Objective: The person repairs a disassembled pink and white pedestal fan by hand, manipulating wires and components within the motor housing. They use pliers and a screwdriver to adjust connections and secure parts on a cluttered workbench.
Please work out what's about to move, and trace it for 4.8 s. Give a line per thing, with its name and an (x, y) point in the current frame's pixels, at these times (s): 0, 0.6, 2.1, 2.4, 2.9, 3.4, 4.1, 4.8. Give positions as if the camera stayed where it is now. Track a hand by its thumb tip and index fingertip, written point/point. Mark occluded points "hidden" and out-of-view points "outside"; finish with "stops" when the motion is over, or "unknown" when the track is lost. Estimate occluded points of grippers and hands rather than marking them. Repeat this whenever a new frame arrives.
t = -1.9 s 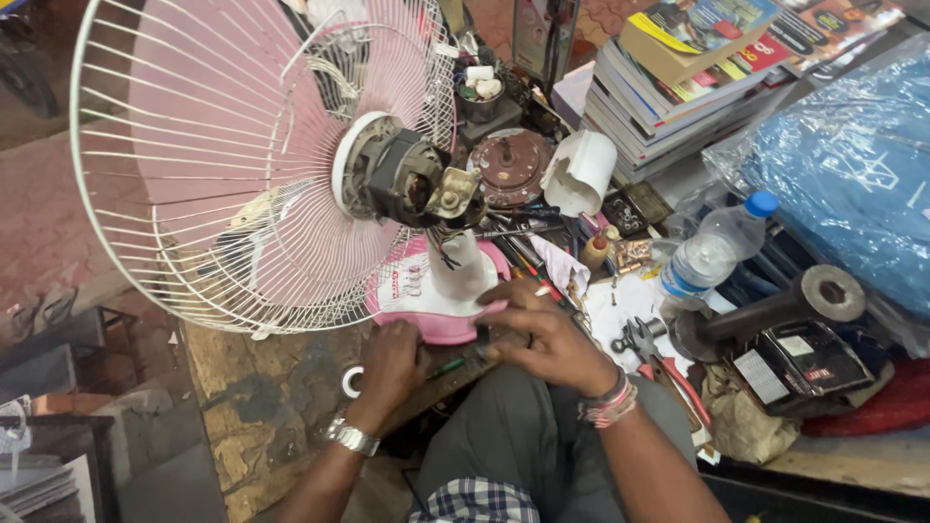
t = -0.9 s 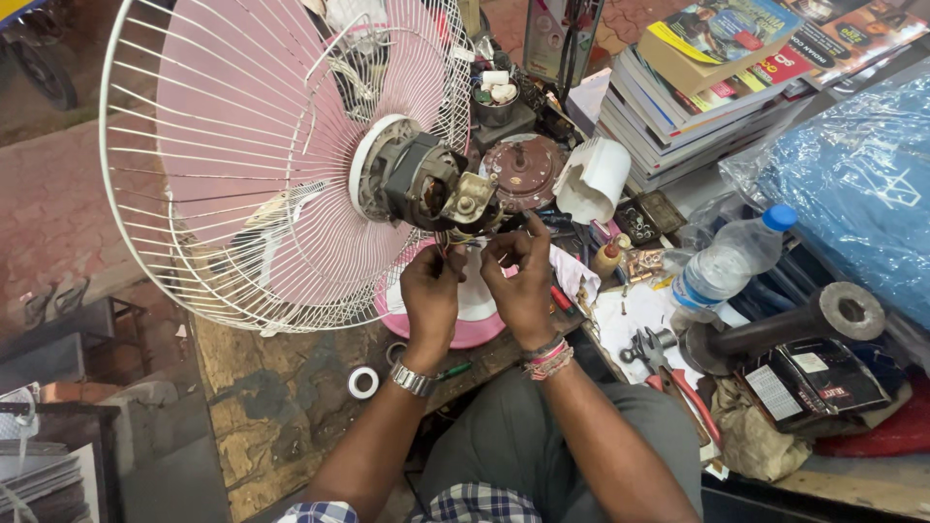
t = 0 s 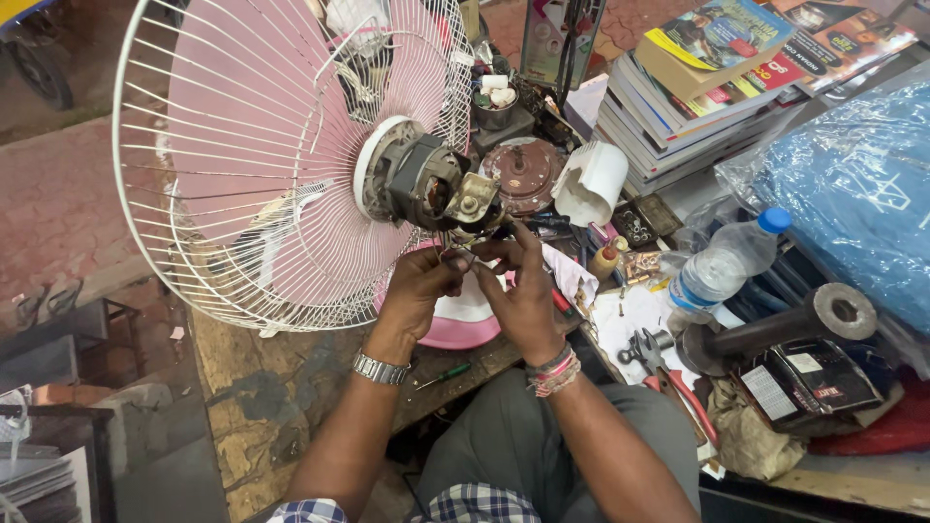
strip of black tape: (491, 253) (506, 246) (526, 236) (527, 229) (506, 216) (529, 221) (538, 222) (512, 217)
fan motor wires: (455, 253) (464, 245) (465, 239) stops
left hand: (463, 261)/(466, 263) (470, 234)/(472, 232) (480, 233)/(478, 235) (482, 233)/(478, 235) (482, 227)/(485, 236) (483, 230)/(482, 243) (483, 227)/(479, 241) (483, 229)/(486, 235)
right hand: (479, 271)/(514, 221) (498, 254)/(532, 231) (527, 261)/(540, 234) (523, 242)/(533, 217) (496, 233)/(517, 203) (519, 238)/(535, 218) (535, 247)/(549, 204) (498, 235)/(527, 202)

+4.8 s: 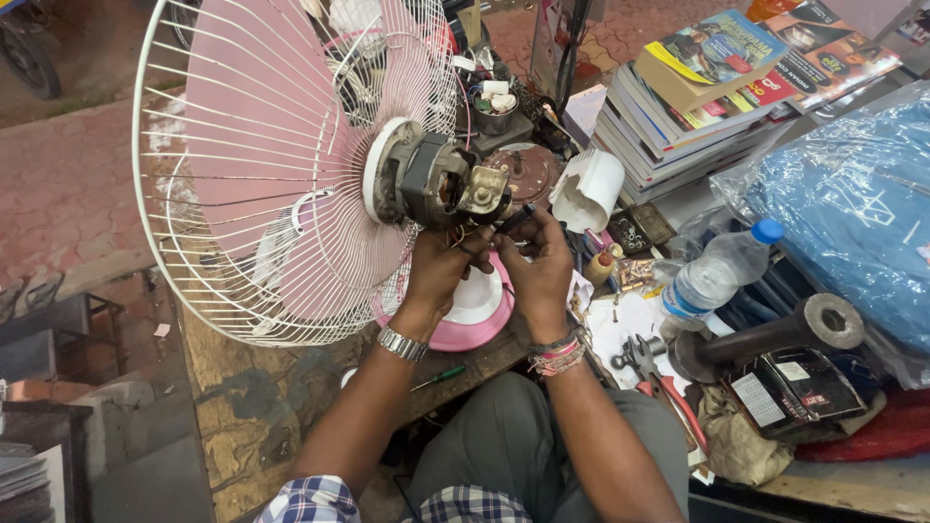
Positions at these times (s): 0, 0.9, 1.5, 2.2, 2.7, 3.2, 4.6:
strip of black tape: (513, 221) (520, 242) (511, 219) (522, 232) (505, 241) (487, 251) (495, 249)
right hand: (499, 239)/(528, 207) (520, 268)/(529, 228) (500, 235)/(522, 201) (521, 244)/(536, 242) (490, 252)/(496, 246) (498, 244)/(506, 233) (509, 254)/(515, 237)

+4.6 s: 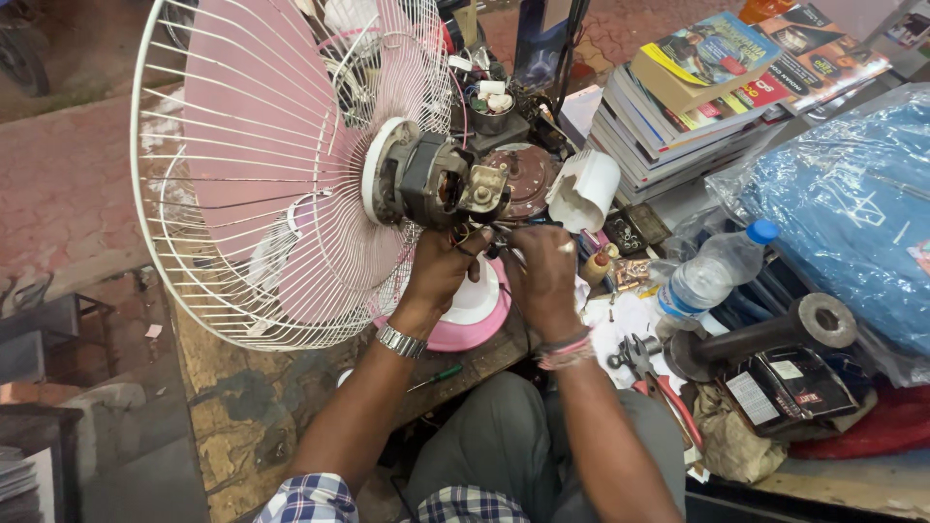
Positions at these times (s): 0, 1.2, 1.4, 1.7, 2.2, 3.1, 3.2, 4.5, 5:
black electrical tape roll: hidden hidden hidden hidden hidden hidden hidden (383, 356) (471, 319)
fan motor wires: (466, 234) (466, 231) (464, 232) (470, 233) (466, 231) (468, 232) (466, 231) (458, 254) (458, 254)
left hand: (490, 232)/(487, 231) (490, 228)/(487, 237) (489, 227)/(489, 234) (490, 233)/(493, 235) (489, 233)/(485, 243) (486, 233)/(477, 246) (486, 231)/(477, 249) (388, 376)/(386, 360) (468, 341)/(466, 328)
right hand: (509, 252)/(515, 235) (523, 247)/(511, 243) (504, 258)/(510, 245) (506, 241)/(518, 225) (494, 248)/(501, 239) (504, 236)/(492, 239) (514, 239)/(510, 233) (551, 302)/(553, 291) (489, 335)/(485, 297)

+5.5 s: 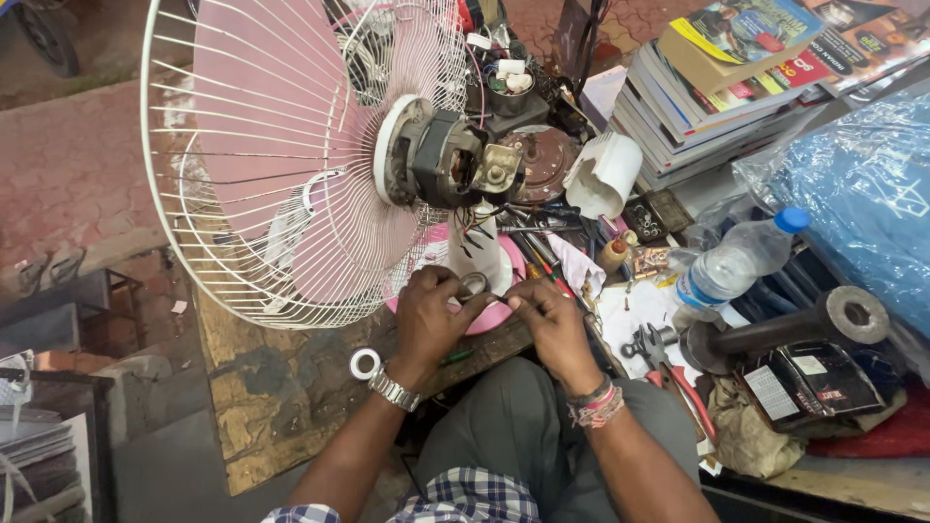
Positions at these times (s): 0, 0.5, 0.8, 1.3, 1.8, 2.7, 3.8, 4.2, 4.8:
black electrical tape roll: (472, 286) (451, 292) (467, 298) (465, 297) (463, 296) (463, 284) (444, 338) (438, 356) (413, 358)
strip of black tape: hidden (505, 290) (496, 295) hidden hidden (511, 289) (532, 344) (544, 374) (523, 235)
left hand: (488, 302)/(464, 295) (466, 299)/(455, 276) (474, 301)/(468, 297) (493, 328)/(492, 316) (480, 304)/(477, 292) (490, 283)/(484, 273) (500, 345)/(491, 335) (461, 353)/(461, 351) (457, 313)/(449, 300)
right hand: (513, 302)/(511, 299) (545, 286)/(535, 290) (526, 305)/(517, 299) (497, 339)/(494, 312) (515, 307)/(515, 304) (523, 298)/(520, 296) (509, 351)/(506, 338) (588, 349)/(572, 375) (501, 245)/(550, 191)

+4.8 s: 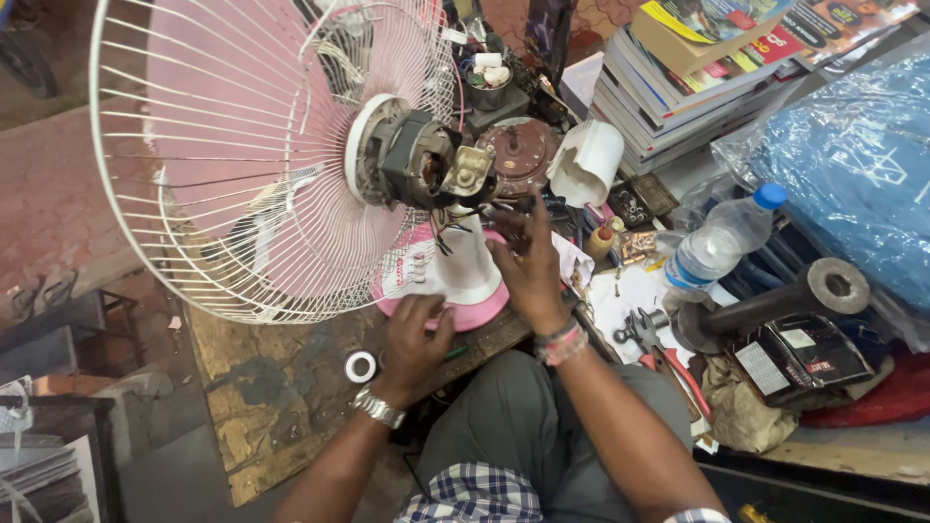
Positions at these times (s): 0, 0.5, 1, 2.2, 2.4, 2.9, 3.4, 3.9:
black electrical tape roll: (407, 361) (386, 364) hidden hidden hidden hidden hidden hidden
strip of black tape: (511, 232) (512, 220) (524, 216) (501, 215) (512, 231) (520, 213) (503, 222) (498, 228)
left hand: (450, 313)/(441, 301) (483, 245)/(486, 239) (479, 227)/(479, 238) (473, 223)/(473, 230) (471, 223)/(469, 235) (473, 222)/(469, 239) (477, 229)/(477, 231) (474, 221)/(476, 233)
right hand: (490, 243)/(535, 187) (493, 242)/(531, 192) (498, 238)/(529, 201) (488, 246)/(505, 207) (519, 251)/(528, 221) (507, 231)/(523, 191) (481, 235)/(515, 189) (499, 237)/(506, 213)

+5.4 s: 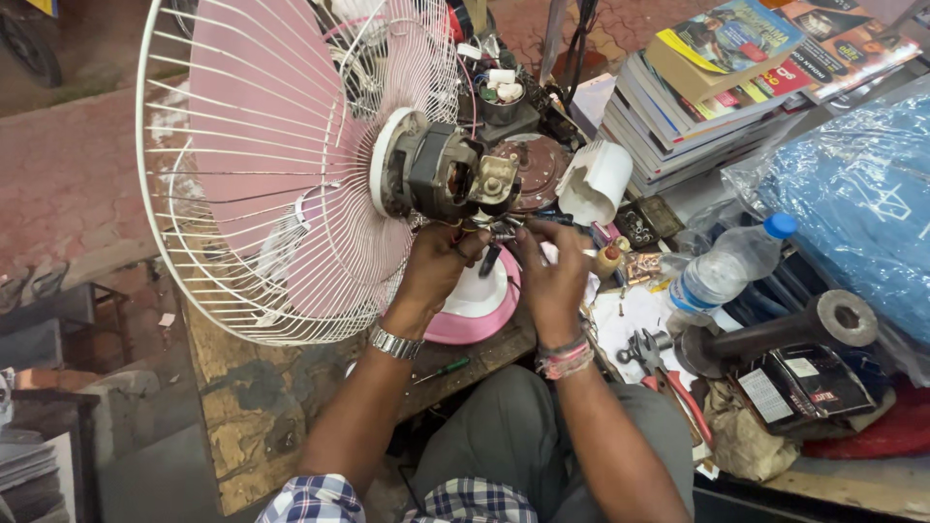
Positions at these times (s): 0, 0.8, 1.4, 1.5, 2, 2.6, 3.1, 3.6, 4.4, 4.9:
right hand: (516, 235)/(523, 230) (501, 256)/(505, 240) (505, 258)/(505, 247) (496, 258)/(497, 249) (510, 259)/(513, 241) (500, 249)/(505, 245) (498, 249)/(497, 251) (495, 247)/(497, 235) stops

